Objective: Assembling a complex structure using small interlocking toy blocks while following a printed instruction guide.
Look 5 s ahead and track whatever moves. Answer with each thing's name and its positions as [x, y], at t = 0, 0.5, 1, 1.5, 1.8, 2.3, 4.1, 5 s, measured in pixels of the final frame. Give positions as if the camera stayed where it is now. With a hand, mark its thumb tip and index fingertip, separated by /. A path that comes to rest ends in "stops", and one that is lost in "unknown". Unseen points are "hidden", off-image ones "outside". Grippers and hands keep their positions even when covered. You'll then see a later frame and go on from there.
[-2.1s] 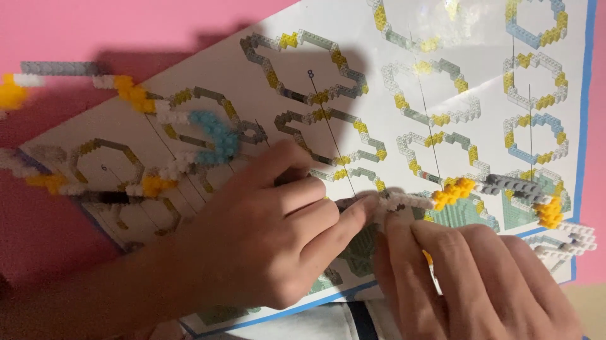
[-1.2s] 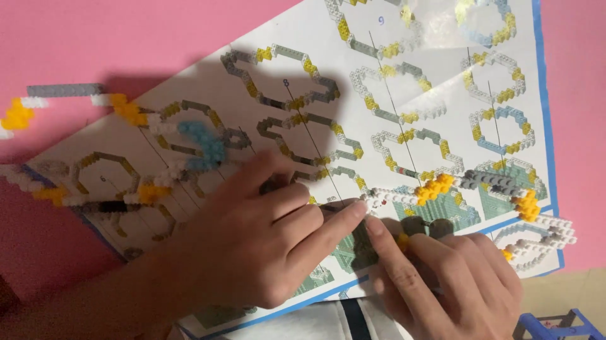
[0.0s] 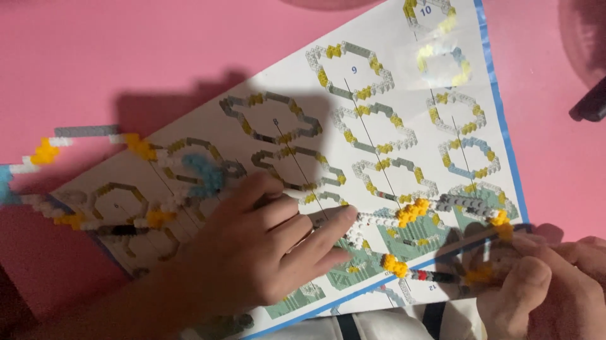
white, yellow and gray block ring with red piece: [440, 238] [440, 238] [440, 238] [440, 238] [440, 238] [440, 238] [440, 238] [453, 224]
left hand: [354, 248]/[352, 209] [358, 237]/[342, 195] [368, 261]/[349, 170] [366, 260]/[352, 177] [364, 260]/[354, 182] [365, 263]/[356, 181] [364, 266]/[357, 182] [360, 259]/[360, 214]
right hand: [534, 256]/[526, 237] [537, 252]/[520, 239] [534, 250]/[521, 237] [536, 247]/[519, 238] [533, 244]/[511, 240] [535, 247]/[519, 238] unknown

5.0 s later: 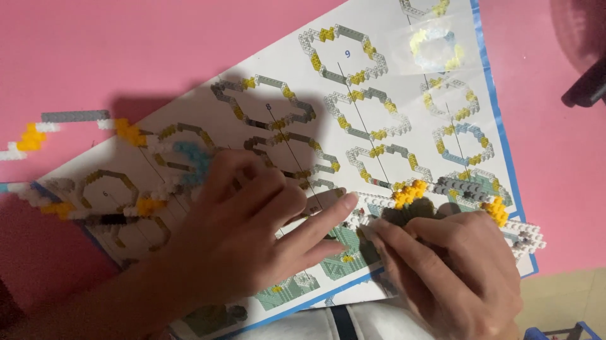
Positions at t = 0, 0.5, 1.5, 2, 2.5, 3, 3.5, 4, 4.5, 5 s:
tiny white block: [365, 221] [364, 220] [362, 231] [356, 226] [355, 226] [352, 225] [353, 227] hidden hidden hidden
left hand: [348, 245]/[347, 197] [339, 229]/[355, 204] [333, 225]/[352, 202] [336, 221]/[352, 199] [344, 224]/[352, 200] [344, 227]/[351, 201] stops
right hand: [373, 238]/[380, 225] [367, 232]/[377, 221] [378, 243]/[371, 223] [361, 237]/[367, 223] [360, 226]/[370, 225] [355, 219]/[363, 219] [357, 214]/[365, 224] [353, 215]/[363, 220] [362, 269]/[362, 228] [407, 255]/[406, 222]

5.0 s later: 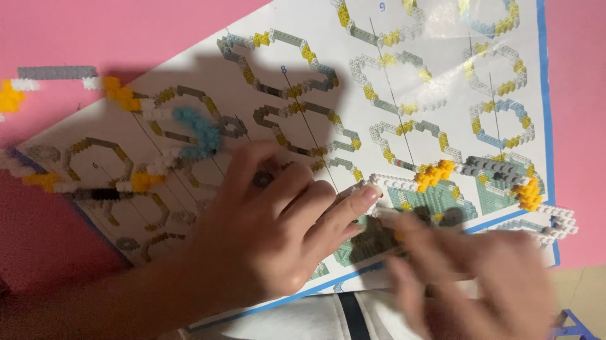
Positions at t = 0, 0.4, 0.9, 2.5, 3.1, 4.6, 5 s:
white, yellow and gray block ring with red piece: [464, 203] [470, 215] [456, 218] stops
small black hammer: hidden outside hidden hidden [584, 130] [590, 127] [590, 127]
left hand: [362, 217]/[374, 183] [356, 239]/[373, 185] [341, 227]/[368, 186] [359, 231]/[365, 185] [359, 235]/[365, 162] [350, 254]/[362, 163] [348, 246]/[357, 160]
right hand: [420, 246]/[421, 211] outside [572, 285]/[561, 288] outside outside outside outside

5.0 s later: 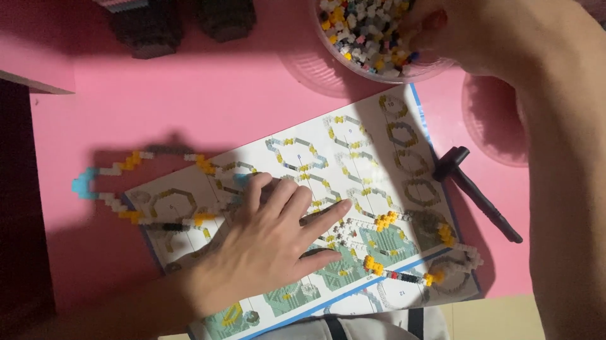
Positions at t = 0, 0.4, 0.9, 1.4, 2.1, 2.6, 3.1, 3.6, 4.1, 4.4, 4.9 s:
white, yellow and gray block ring with red piece: [409, 246] [409, 246] [409, 246] [409, 246] [433, 244] [428, 250] [412, 263] [392, 222] [396, 169] [395, 169] [397, 178]
tiny white block: hidden hidden hidden hidden hidden hidden hidden hidden hidden [417, 269] [385, 257]
left hand: [340, 257]/[345, 200] [339, 256]/[344, 200] [336, 257]/[345, 198] [345, 278]/[354, 212] [394, 275]/[379, 213] [387, 242]/[381, 249] [384, 243]/[372, 244] [353, 259]/[318, 260] [376, 248]/[394, 240] [370, 264]/[378, 246] [369, 264]/[374, 254]
right hand: [429, 46]/[431, 38] [468, 47]/[451, 44] unknown

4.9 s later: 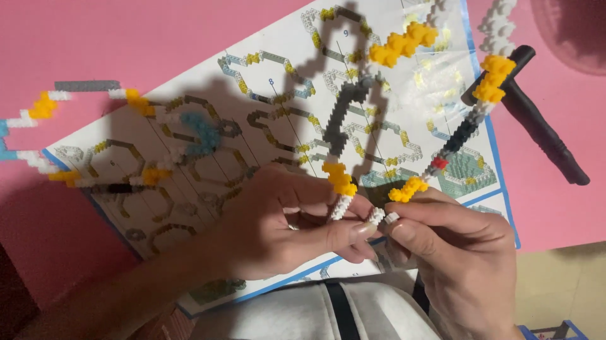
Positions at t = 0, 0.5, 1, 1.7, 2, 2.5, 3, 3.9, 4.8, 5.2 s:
white, yellow and gray block ring with red piece: [412, 111] [403, 111] [402, 110] [402, 121] [410, 126] [395, 102] [398, 107] [401, 103] [408, 101] [402, 103]
tiny white block: [391, 218] [386, 217] [386, 217] [378, 214] [382, 214] hidden hidden hidden hidden hidden
left hand: [365, 238]/[374, 223] [363, 237]/[366, 227] [358, 240]/[369, 219] [356, 233]/[356, 220] [357, 238]/[364, 216] [358, 231]/[371, 216] [346, 220]/[359, 203] [342, 227]/[350, 213] [347, 225]/[356, 209] [347, 220]/[347, 216]
right hand: [394, 227]/[392, 211] [391, 226]/[390, 208] [391, 225]/[389, 207] [382, 222]/[382, 209] [384, 227]/[388, 209] [442, 235]/[431, 229] outside outside outside outside

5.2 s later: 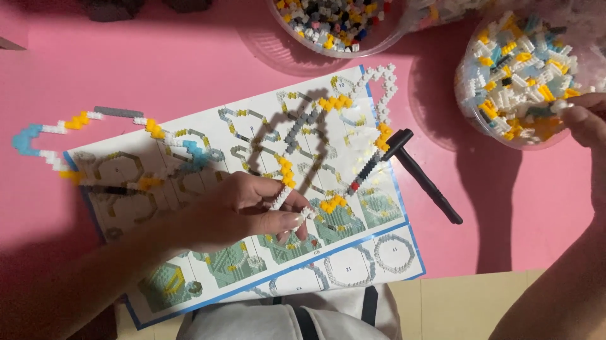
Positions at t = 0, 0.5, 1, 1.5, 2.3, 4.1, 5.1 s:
white, yellow and gray block ring with red piece: [334, 149] [334, 148] [331, 151] [335, 150] [333, 153] [327, 121] [350, 144]
left hand: [296, 223]/[298, 226] [293, 225]/[277, 234] [290, 224]/[304, 219] [294, 221]/[308, 215] [292, 224]/[307, 214] [282, 188]/[261, 189] [266, 139]/[299, 111]
right hand: [572, 110]/[573, 119] [560, 124]/[562, 123] [574, 139]/[570, 132] [518, 133]/[531, 121] [576, 108]/[586, 108] unknown

